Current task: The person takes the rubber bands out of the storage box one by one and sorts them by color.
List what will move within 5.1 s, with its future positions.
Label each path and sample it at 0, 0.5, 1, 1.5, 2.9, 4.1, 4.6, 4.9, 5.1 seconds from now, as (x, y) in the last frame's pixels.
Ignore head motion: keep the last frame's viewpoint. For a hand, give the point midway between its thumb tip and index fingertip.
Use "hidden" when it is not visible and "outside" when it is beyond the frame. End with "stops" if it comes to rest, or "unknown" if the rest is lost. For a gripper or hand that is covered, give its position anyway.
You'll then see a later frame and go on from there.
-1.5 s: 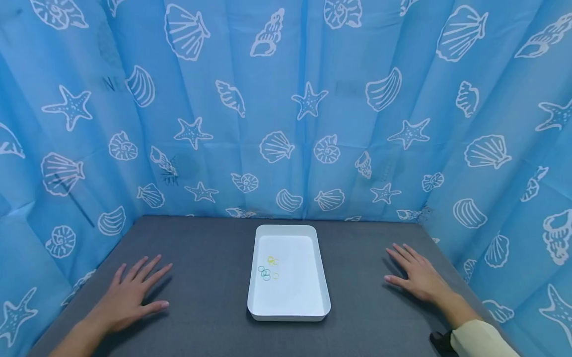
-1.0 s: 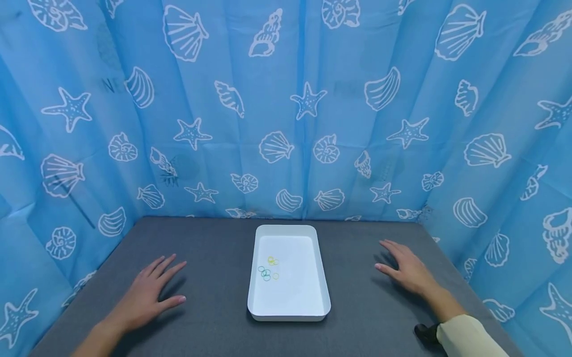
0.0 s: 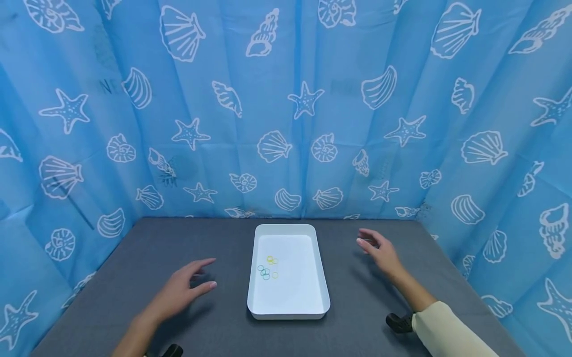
left hand: (221, 270) (240, 264) (253, 262) (261, 262) stops
right hand: (365, 236) (351, 233) (340, 228) (326, 227) (288, 237) (275, 256) (275, 258) stops

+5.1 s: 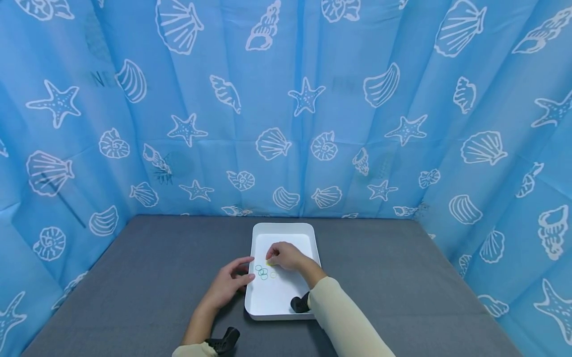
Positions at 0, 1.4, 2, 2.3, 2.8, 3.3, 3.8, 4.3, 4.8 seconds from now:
yellow rubber band: (268, 262) (273, 256) (289, 241) (303, 238) (320, 242) (329, 246) stops
right hand: (274, 261) (279, 252) (294, 238) (308, 236) (328, 238) (336, 244) (338, 249) (338, 248) (339, 244)

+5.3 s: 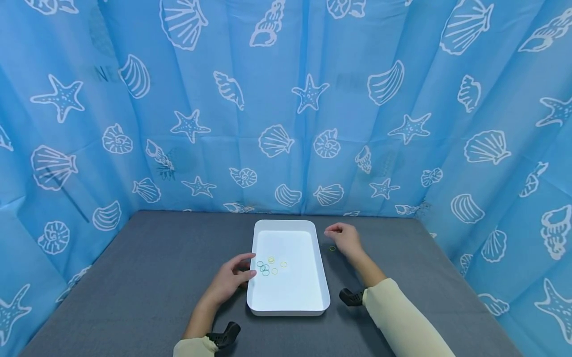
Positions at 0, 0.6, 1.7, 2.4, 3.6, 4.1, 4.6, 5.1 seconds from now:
yellow rubber band: (271, 260) (271, 260) (271, 260) (271, 260) (271, 261) (274, 256) (283, 245) (298, 234)
right hand: (332, 232) (303, 229) (276, 255) (276, 259) (277, 258) (282, 253) (288, 243) (302, 230)

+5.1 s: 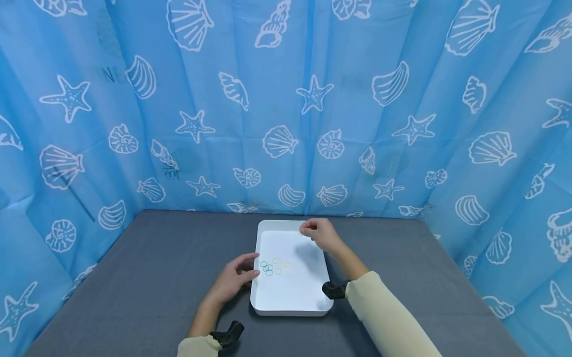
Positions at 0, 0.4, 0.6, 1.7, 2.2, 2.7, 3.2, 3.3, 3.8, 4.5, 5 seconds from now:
yellow rubber band: (301, 234) (316, 236) (322, 239) (341, 250) stops
right hand: (306, 231) (321, 233) (329, 235) (350, 249) (351, 248) (351, 248) (349, 246) (348, 244) (344, 234) (325, 228) (308, 232)

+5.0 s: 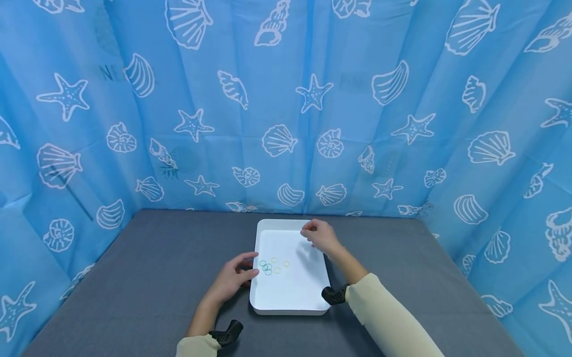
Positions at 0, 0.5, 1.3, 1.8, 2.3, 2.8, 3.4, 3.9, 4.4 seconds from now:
yellow rubber band: (287, 264) (287, 264) (287, 264) (286, 264) (287, 264) (286, 263) (293, 246) (313, 238) (330, 245)
right hand: (308, 231) (294, 241) (289, 259) (290, 263) (290, 264) (290, 261) (298, 244) (317, 236) (338, 243)

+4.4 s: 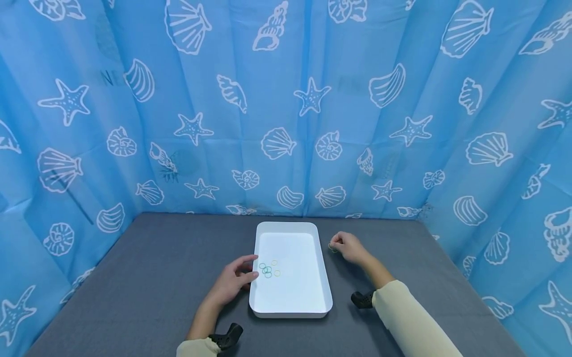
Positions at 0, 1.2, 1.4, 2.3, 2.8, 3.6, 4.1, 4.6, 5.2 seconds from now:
yellow rubber band: (330, 247) (349, 249) stops
right hand: (337, 245) (357, 250) (356, 250) (352, 239) (339, 229) (312, 226) (297, 234) (283, 251) (279, 260)

